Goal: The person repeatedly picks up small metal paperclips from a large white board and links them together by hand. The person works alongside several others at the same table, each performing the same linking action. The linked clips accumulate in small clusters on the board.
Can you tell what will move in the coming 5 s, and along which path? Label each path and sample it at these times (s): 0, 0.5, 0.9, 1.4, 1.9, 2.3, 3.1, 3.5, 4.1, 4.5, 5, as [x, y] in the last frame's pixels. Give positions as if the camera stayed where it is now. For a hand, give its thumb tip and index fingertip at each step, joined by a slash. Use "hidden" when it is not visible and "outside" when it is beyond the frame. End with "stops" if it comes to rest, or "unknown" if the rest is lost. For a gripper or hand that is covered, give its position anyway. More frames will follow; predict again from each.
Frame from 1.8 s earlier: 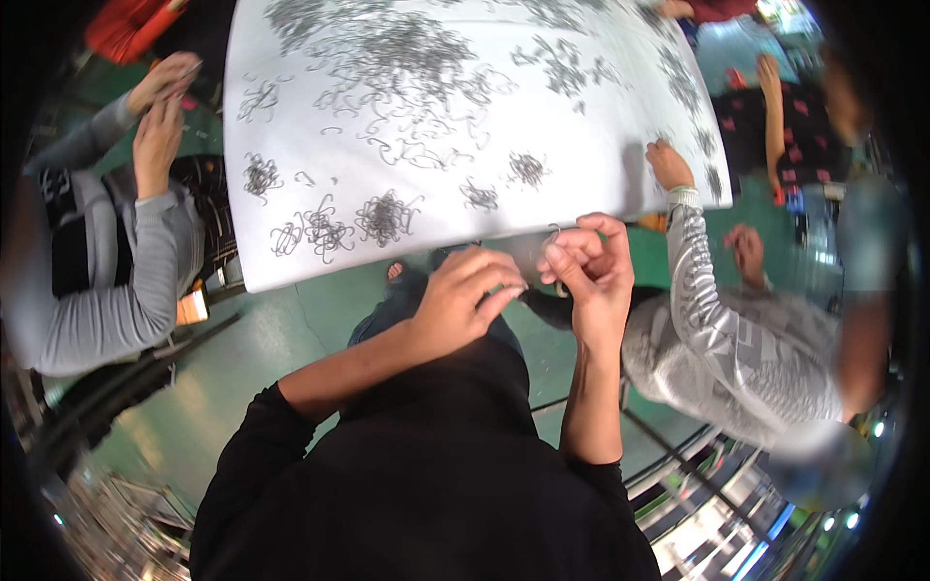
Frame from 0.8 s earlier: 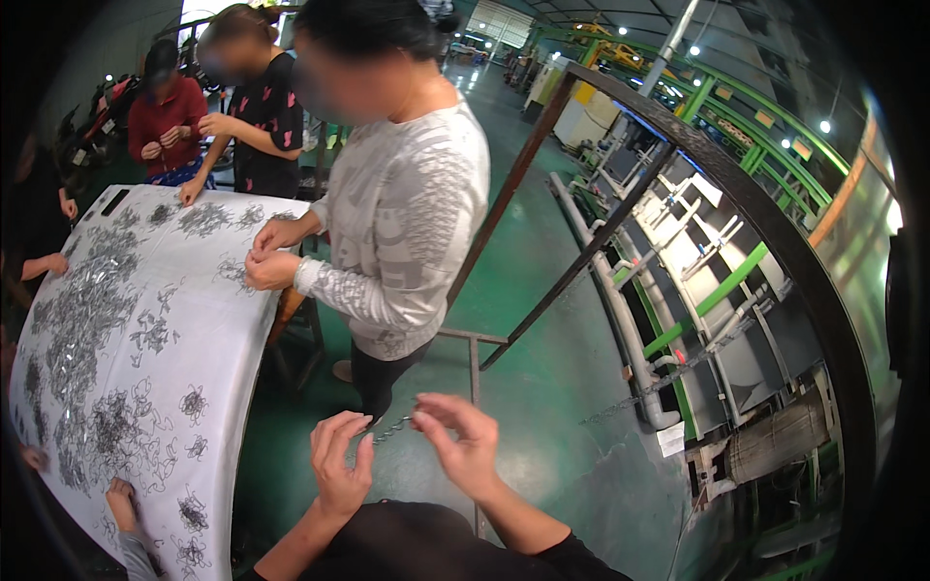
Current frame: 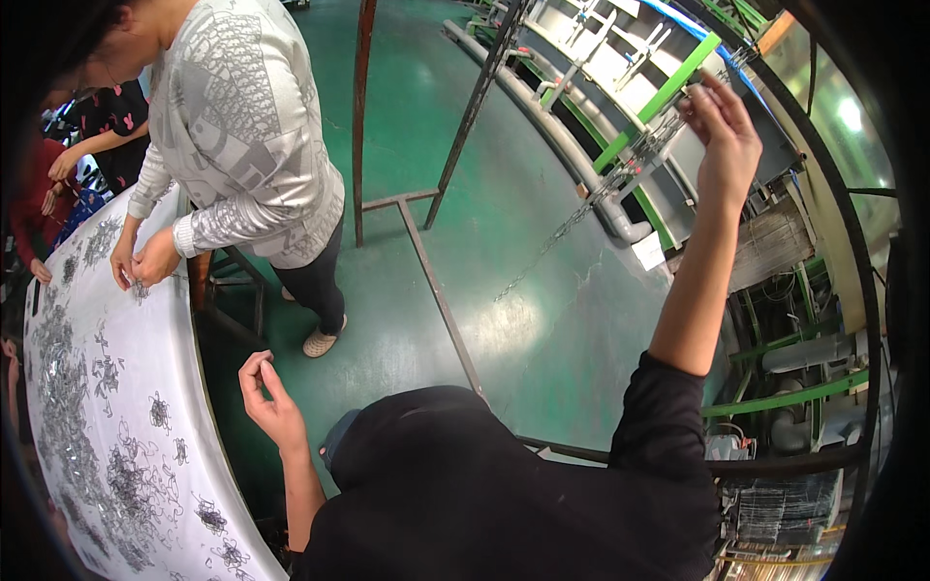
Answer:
long chain of linked metal clips: [589, 208] [639, 171] [650, 154] [642, 164] hidden hidden hidden hidden hidden hidden hidden
left hand: [264, 365]/[268, 358] [272, 371]/[273, 362] [278, 372]/[279, 362] [279, 372]/[278, 360] [299, 379]/[293, 369] [191, 481]/[186, 473] [184, 529]/[178, 528] [185, 532]/[178, 531] [113, 408]/[104, 403] [90, 379]/[83, 386] [100, 369]/[91, 367]
right hand: [698, 88]/[701, 72] [750, 58]/[755, 54] [753, 43]/[765, 48] [767, 63]/[786, 71] [357, 339]/[350, 322] [223, 417]/[213, 409] [166, 472]/[160, 468] [162, 484]/[163, 485] [158, 406]/[162, 404] [161, 381]/[163, 381] [165, 387]/[166, 387]

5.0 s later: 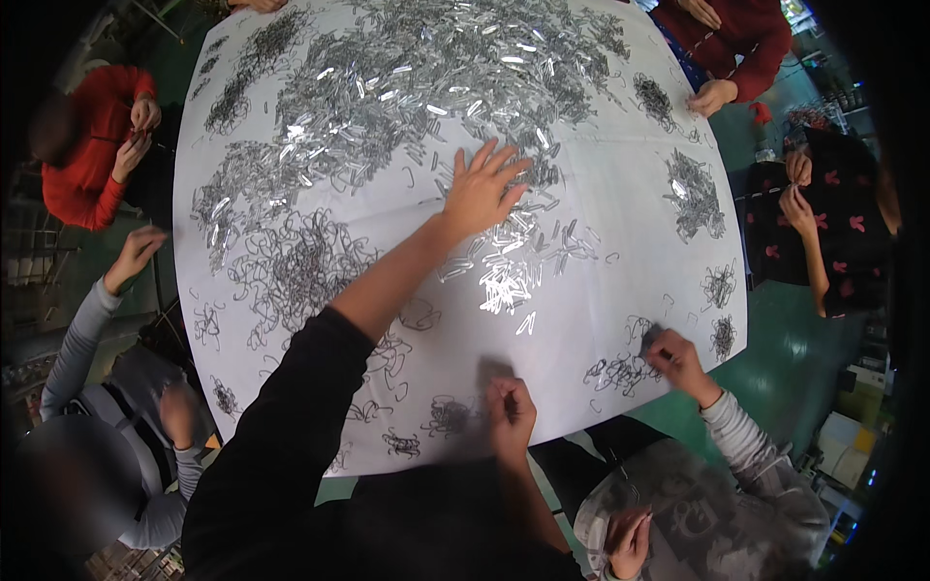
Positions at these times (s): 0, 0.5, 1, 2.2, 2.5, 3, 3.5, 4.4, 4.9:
small heap of flat silver clips: [511, 264] [512, 278] [513, 291] [513, 291] [513, 291] [513, 286] [511, 277] stops
left hand: [520, 189]/[523, 161] [514, 314]/[532, 298] [521, 208]/[518, 200] [517, 269]/[531, 228] [448, 200]/[447, 173] [478, 254]/[471, 213] [454, 289]/[455, 260] [458, 396]/[460, 379] [460, 406]/[456, 391]
right hand: [492, 390]/[490, 385] [488, 398]/[490, 393] [491, 396]/[491, 390] [493, 394]/[494, 388] [501, 395]/[504, 388] [493, 401]/[495, 395] [477, 420]/[478, 416] [478, 410]/[497, 392] [489, 429]/[504, 424]

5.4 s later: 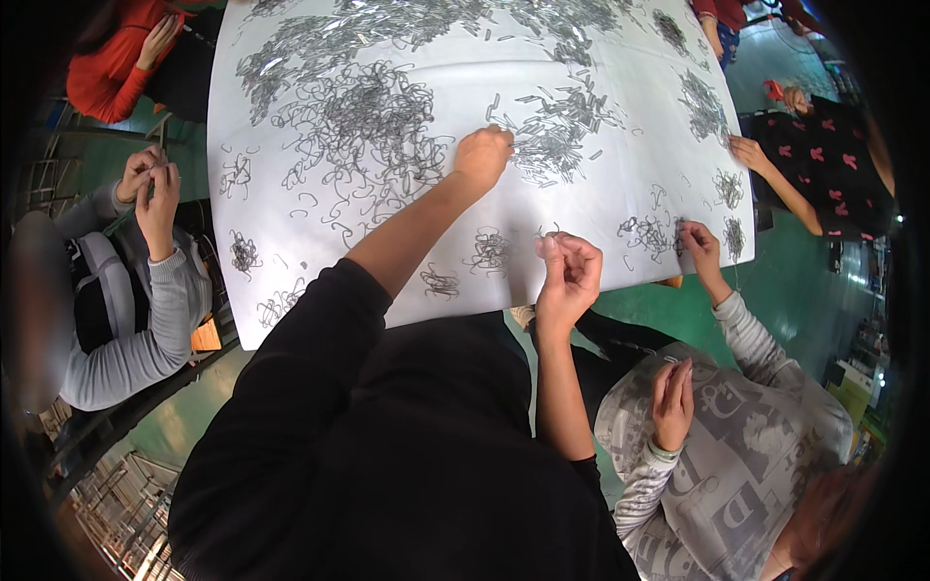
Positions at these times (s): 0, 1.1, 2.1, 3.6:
short chain of wire hooks and clips: [548, 232] [384, 227] [396, 256] [417, 223]
left hand: [509, 151]/[507, 147] [367, 240]/[362, 229] [387, 263]/[382, 251] [407, 210]/[411, 197]
right hand: [551, 241]/[561, 242] [394, 234]/[398, 226] [398, 249]/[425, 227] [417, 235]/[432, 231]

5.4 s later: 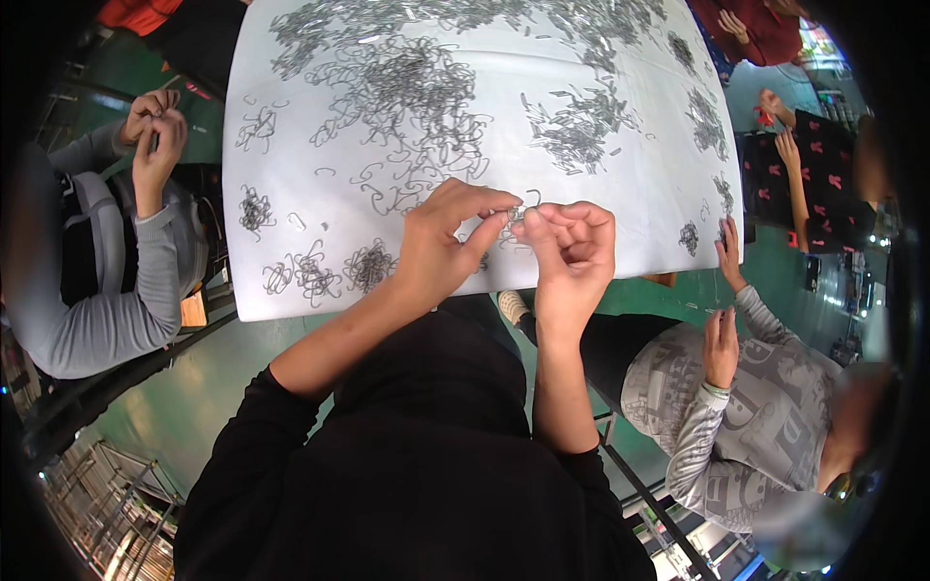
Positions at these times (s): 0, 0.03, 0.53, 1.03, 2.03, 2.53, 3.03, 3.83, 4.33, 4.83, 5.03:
short chain of wire hooks and clips: [525, 206] [532, 206] [611, 209] [623, 225] [545, 196] [564, 185] [640, 218] [621, 196] [618, 177] [625, 164] [624, 167]
left hand: [499, 218]/[508, 200] [509, 220]/[518, 201] [530, 127]/[533, 120] [556, 160]/[557, 158] [520, 183]/[522, 174] [534, 174]/[541, 152] [570, 165]/[571, 159] [503, 211]/[500, 201] [506, 204]/[502, 201] [489, 170]/[490, 163] [505, 196]/[507, 190]
right hand: [530, 214]/[562, 206] [537, 217]/[570, 211] [610, 223]/[637, 233] [622, 234]/[641, 243] [550, 201]/[564, 202] [574, 190]/[592, 194] [648, 227]/[662, 239] [634, 205]/[649, 214] [632, 185]/[649, 192] [640, 166]/[655, 176] [639, 169]/[656, 179]

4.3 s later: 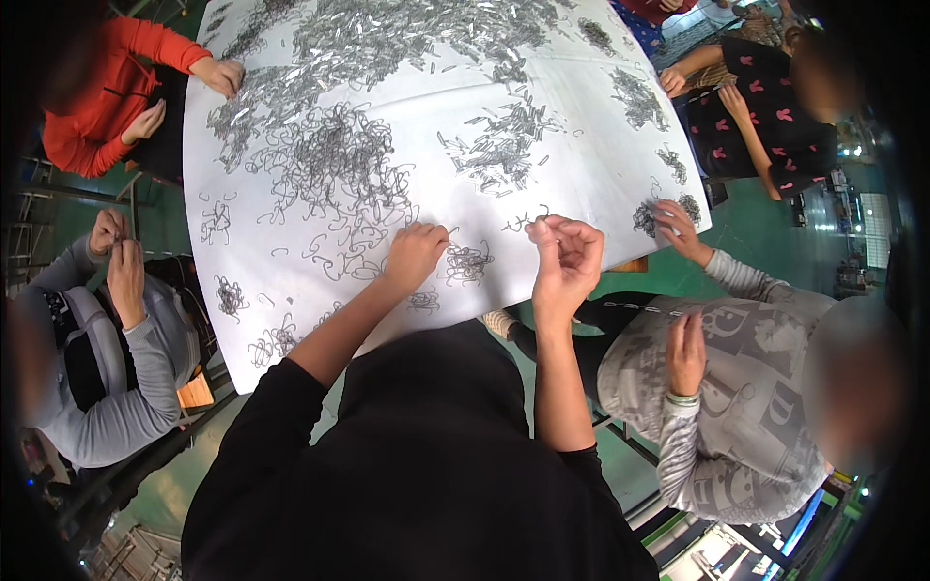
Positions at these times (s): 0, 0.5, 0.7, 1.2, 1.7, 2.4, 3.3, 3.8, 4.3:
short chain of wire hooks and clips: [526, 221] [528, 209] [528, 212] [508, 243] [476, 220] [438, 172] [430, 206] [470, 199] [509, 209]
left hand: [447, 245]/[442, 243] [424, 218]/[424, 211] [443, 240]/[444, 234] [444, 246]/[444, 242] [467, 204]/[471, 192] [428, 167]/[428, 156] [410, 218]/[412, 199] [445, 191]/[449, 179] [459, 149]/[460, 143]
right hand: [540, 226]/[560, 227] [542, 208]/[561, 212] [543, 211]/[563, 214] [519, 243]/[534, 243] [484, 229]/[502, 225] [474, 204]/[479, 198] [444, 194]/[468, 179] [494, 198]/[519, 205] [528, 217]/[550, 224]

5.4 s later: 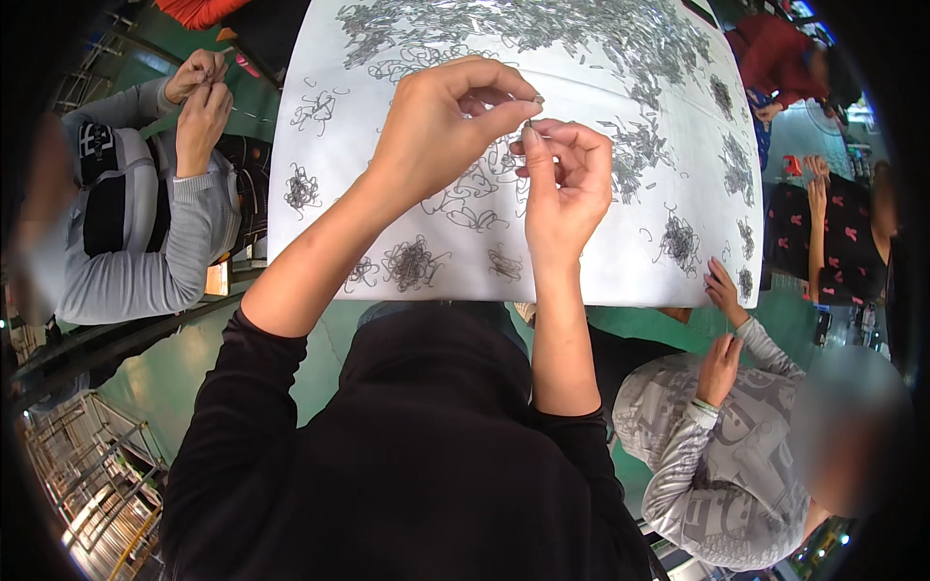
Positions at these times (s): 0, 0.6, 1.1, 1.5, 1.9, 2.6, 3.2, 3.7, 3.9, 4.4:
short chain of wire hooks and clips: [529, 125] [344, 103] [385, 140] [395, 152] [468, 178] [624, 333] [594, 379] [525, 369] [507, 359] [493, 349]
left hand: [529, 108]/[526, 96] [344, 99]/[338, 86] [381, 129]/[380, 114] [389, 145]/[389, 132] [449, 179]/[449, 161] [556, 177]/[559, 168] [565, 174]/[567, 169] [539, 267]/[538, 261] [517, 341]/[517, 334] [483, 350]/[491, 344]
right hand: [527, 136]/[547, 139] [451, 144]/[456, 143] [461, 149]/[462, 149] [460, 140]/[465, 139] [491, 177]/[506, 164] [658, 365]/[678, 383] [606, 409]/[617, 420] [532, 375]/[541, 384] [512, 366]/[522, 376] [488, 352]/[504, 357]

